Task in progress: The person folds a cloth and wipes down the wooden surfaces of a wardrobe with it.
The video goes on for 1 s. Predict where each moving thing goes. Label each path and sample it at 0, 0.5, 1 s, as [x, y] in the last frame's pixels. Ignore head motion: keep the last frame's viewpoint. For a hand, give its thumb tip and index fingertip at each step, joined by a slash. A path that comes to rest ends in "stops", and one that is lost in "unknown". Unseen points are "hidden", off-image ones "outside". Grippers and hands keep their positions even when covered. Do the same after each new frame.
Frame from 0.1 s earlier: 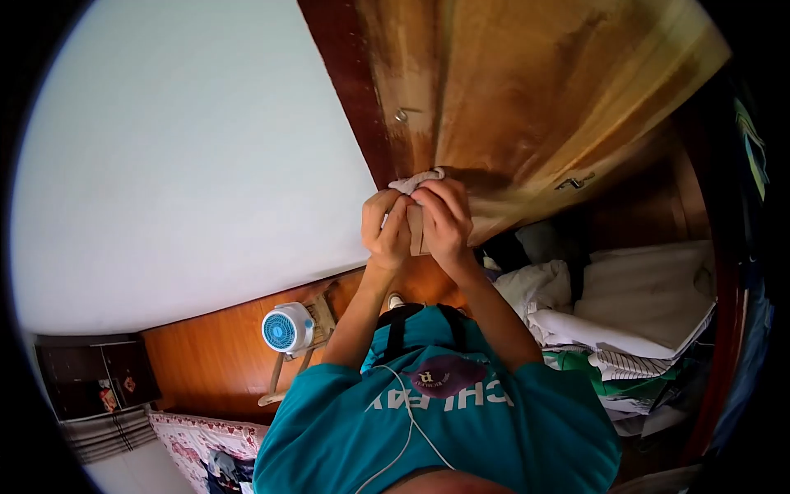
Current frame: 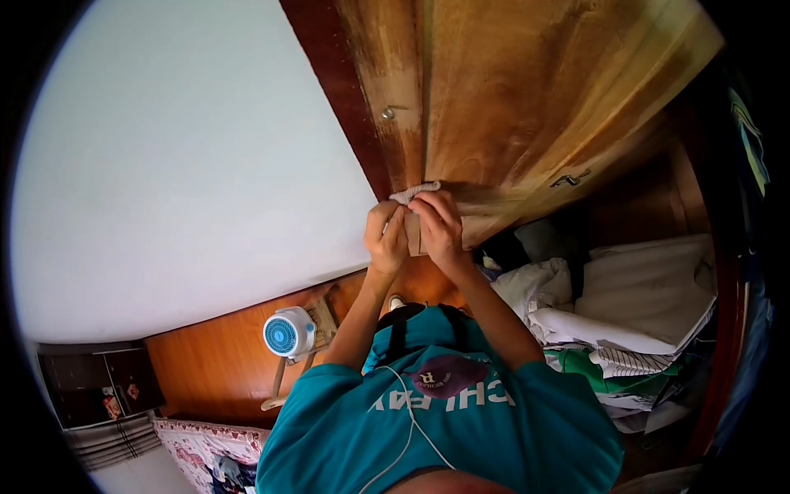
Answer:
small pale pink cloth: [412, 194] [422, 179] [435, 200]
left hand: [397, 215]/[402, 205] [417, 198]/[421, 190] [433, 216]/[435, 208]
right hand: [420, 208]/[415, 201] [441, 188]/[434, 183] [450, 212]/[445, 204]

